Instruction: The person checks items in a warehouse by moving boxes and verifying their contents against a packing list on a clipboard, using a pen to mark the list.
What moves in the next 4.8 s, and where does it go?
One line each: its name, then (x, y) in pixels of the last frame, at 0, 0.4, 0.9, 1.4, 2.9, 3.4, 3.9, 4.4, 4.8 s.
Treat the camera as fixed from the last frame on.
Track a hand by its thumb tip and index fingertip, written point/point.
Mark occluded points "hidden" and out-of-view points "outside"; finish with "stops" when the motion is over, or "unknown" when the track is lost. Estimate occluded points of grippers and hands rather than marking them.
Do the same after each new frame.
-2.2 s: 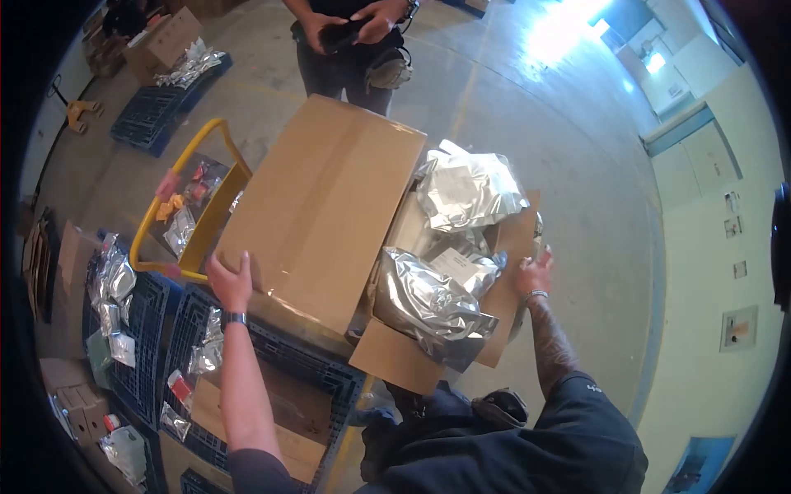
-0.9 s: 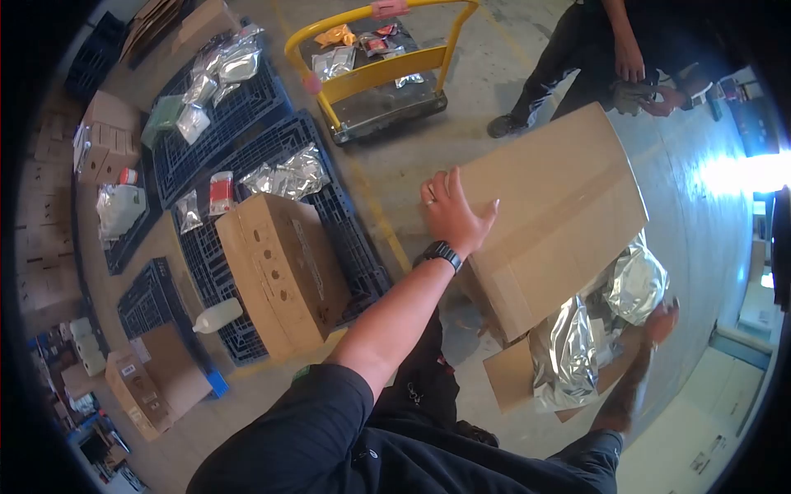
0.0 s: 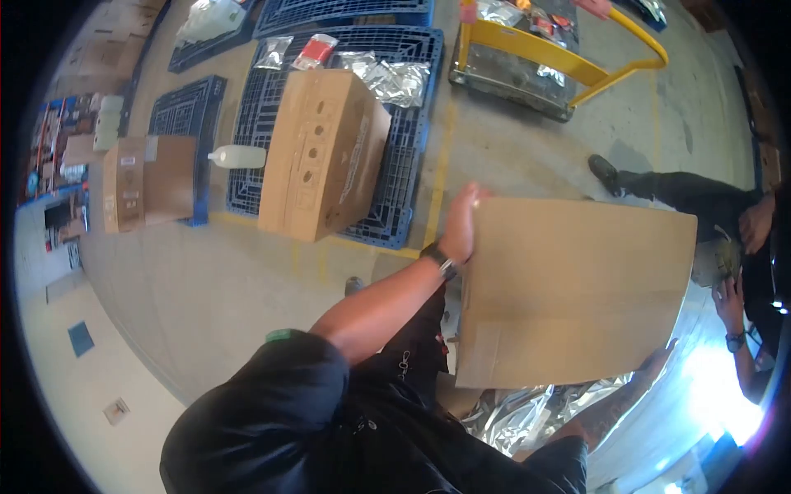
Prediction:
large plain taped cardboard box: (571, 291) (506, 266) (382, 309) (324, 296) (300, 286) stops
small cardboard box with green oval logo: hidden hidden hidden (472, 327) (536, 263) (527, 267) (483, 278) (305, 389) (224, 427)
left hand: (468, 185)/(490, 200) (257, 312)/(291, 301) (177, 349)/(193, 345) (182, 286)/(194, 274) (490, 276)/(480, 262) (499, 247)/(486, 247) (428, 237)/(433, 242) (237, 402)/(254, 399) (210, 452)/(218, 436)
right hand: (673, 338)/(658, 334) (682, 269)/(664, 260) (483, 343)/(489, 322) (400, 367)/(391, 350) (579, 256)/(592, 266) (581, 265)/(582, 284) (550, 257)/(544, 254) (346, 359)/(346, 349) (223, 400)/(236, 394)

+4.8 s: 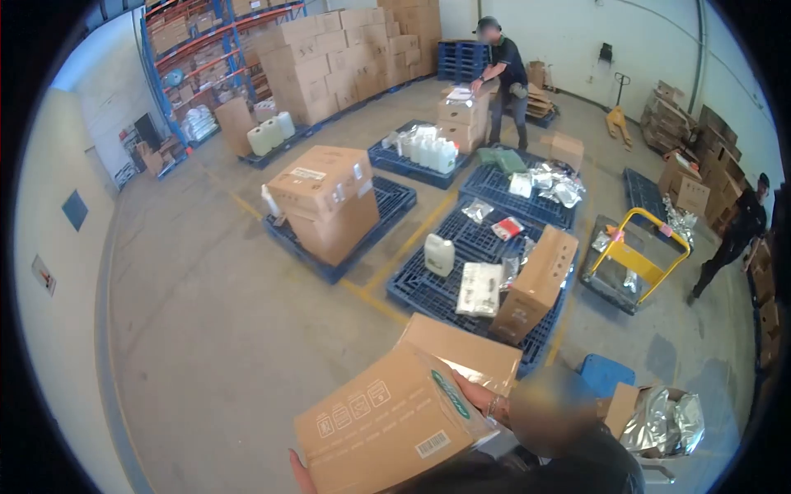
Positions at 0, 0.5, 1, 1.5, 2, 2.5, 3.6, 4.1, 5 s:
small cardboard box with green oval logo: (386, 422) (296, 361) (290, 240) (361, 180) (414, 132) (425, 106) (374, 132) (384, 141) (386, 138)
left hand: (289, 451)/(328, 439) (207, 382)/(243, 372) (221, 234)/(253, 241) (323, 144)/(343, 155) (378, 112)/(394, 116) (390, 93)/(405, 97) (366, 122)/(363, 126) (376, 134)/(374, 138) (390, 135)/(390, 137)
right hand: (457, 372)/(444, 385) (358, 320)/(354, 338) (356, 233)/(345, 245) (414, 196)/(406, 202) (452, 136)/(446, 144) (463, 109)/(457, 116) (392, 146)/(386, 150) (402, 151)/(398, 154) (414, 140)/(417, 147)

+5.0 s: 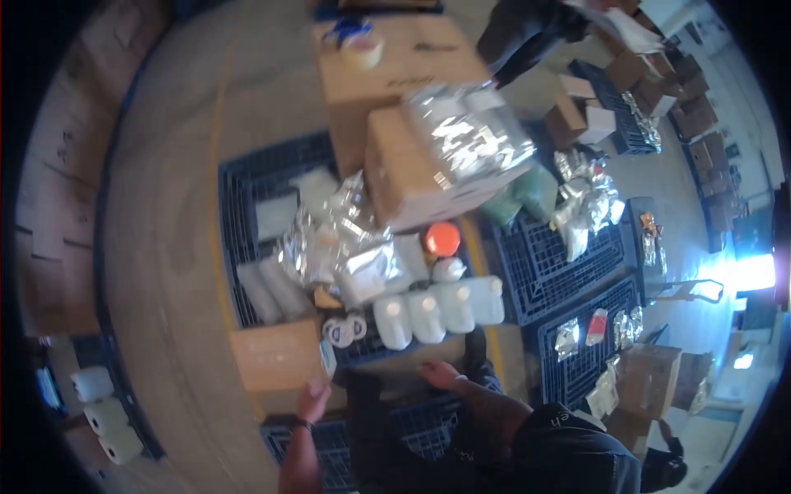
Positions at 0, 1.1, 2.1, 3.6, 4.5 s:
left hand: (332, 394)/(319, 381) (400, 390)/(392, 386) (499, 317)/(480, 315) (497, 319)/(479, 329) (496, 326)/(478, 329)
right hand: (415, 370)/(422, 365) (602, 327)/(597, 324) (594, 245)/(588, 242) (592, 238)/(590, 245) (595, 237)/(595, 247)

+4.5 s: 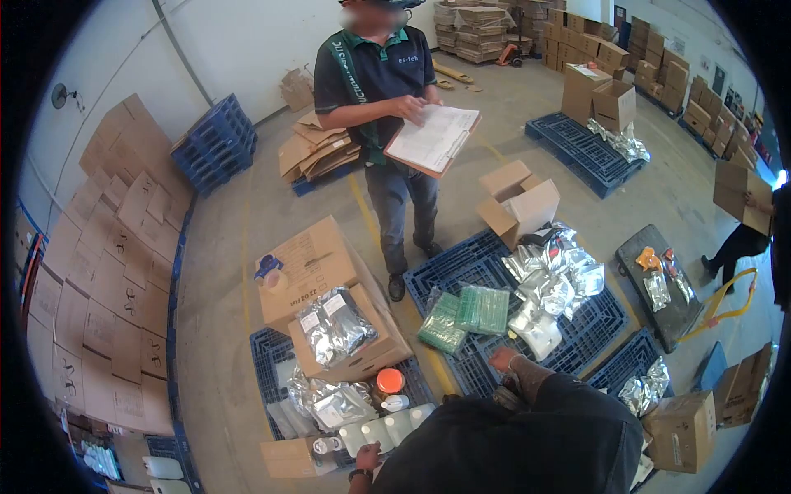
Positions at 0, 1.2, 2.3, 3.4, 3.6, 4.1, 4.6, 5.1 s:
clipboard with packing list: (433, 138) (433, 138) (433, 138) (403, 381) (387, 413) (318, 378) (277, 341) (312, 370)
left hand: (382, 445)/(377, 446) (381, 441)/(378, 445) (381, 439)/(380, 445) (315, 439)/(291, 425) (315, 444)/(297, 414) (288, 397)/(295, 390) (272, 386)/(280, 384) (294, 394)/(302, 389)
right hand: (487, 362)/(496, 367) (488, 363)/(494, 366) (412, 307)/(417, 281) (408, 405)/(412, 397) (362, 409)/(362, 397) (336, 261)/(349, 245) (317, 257)/(318, 256) (325, 258)/(328, 253)

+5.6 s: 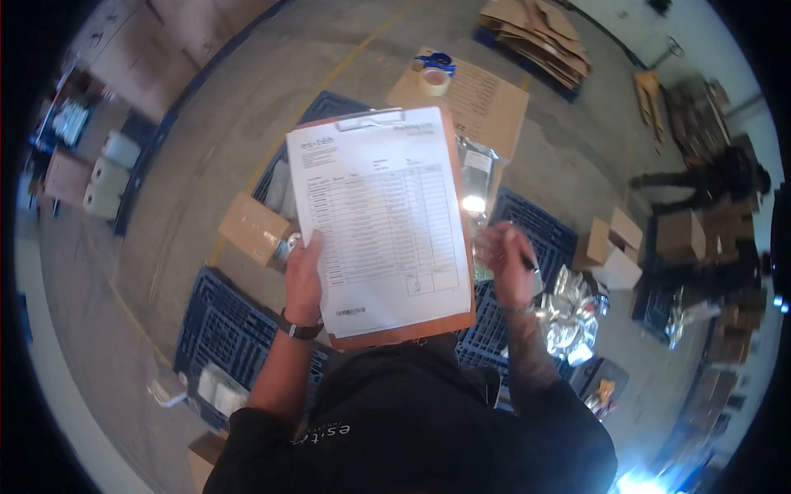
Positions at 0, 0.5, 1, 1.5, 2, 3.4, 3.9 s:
clipboard with packing list: (381, 225) (363, 267) (364, 283) (312, 368) (327, 307) (343, 379) (330, 375)
black pen: (522, 253) (474, 383) (478, 392) (461, 406) (465, 430) (475, 464) (477, 462)
left hand: (318, 237)/(333, 226) (217, 316)/(218, 279) (309, 386)/(332, 348) unknown
right hand: (511, 234)/(498, 227) (458, 351)/(441, 332) (466, 363)/(448, 341) (415, 394)/(428, 369) (418, 413)/(433, 393) (458, 424)/(463, 423) (462, 420)/(465, 427)

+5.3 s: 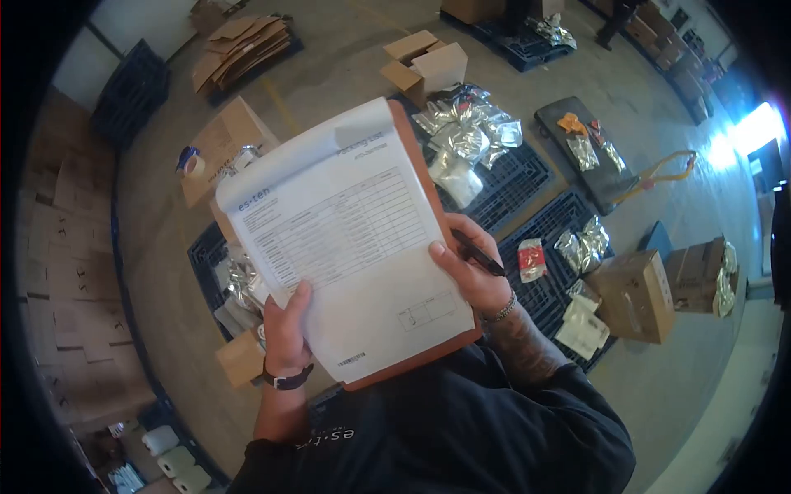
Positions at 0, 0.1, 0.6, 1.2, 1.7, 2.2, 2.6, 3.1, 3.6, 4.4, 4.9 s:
clipboard with packing list: (350, 247) (375, 243) (441, 228) (392, 188) (390, 157) (426, 178) (457, 176) (457, 178) (405, 242) (380, 347) (376, 242)
black pen: (475, 252) (504, 248) (573, 226) (444, 170) (365, 178) (416, 185) (451, 177) (453, 183) (410, 262) (395, 364) (373, 260)
silver foil pouch with red label: hidden hidden hidden (471, 126) (471, 126) (471, 126) (471, 126) (472, 115) (425, 166) (236, 286) (281, 215)
left hand: (303, 285)/(303, 258) (330, 284)/(330, 259) (414, 259)/(405, 238) (369, 206)/(363, 194) (371, 163)/(361, 157) (419, 178)/(409, 181) (452, 172)/(443, 178) (454, 177)/(449, 185) (404, 253)/(402, 259) (384, 364)/(386, 368) (365, 248)/(364, 256)
right hand: (435, 247)/(430, 224) (464, 243)/(457, 221) (552, 220)/(549, 192) (440, 183)/(455, 201) (438, 134)/(445, 132) (487, 114)/(496, 118) (471, 114)/(477, 115) (473, 110)/(477, 111) (425, 161)/(427, 153) (243, 278)/(245, 264) (428, 164)/(433, 168)

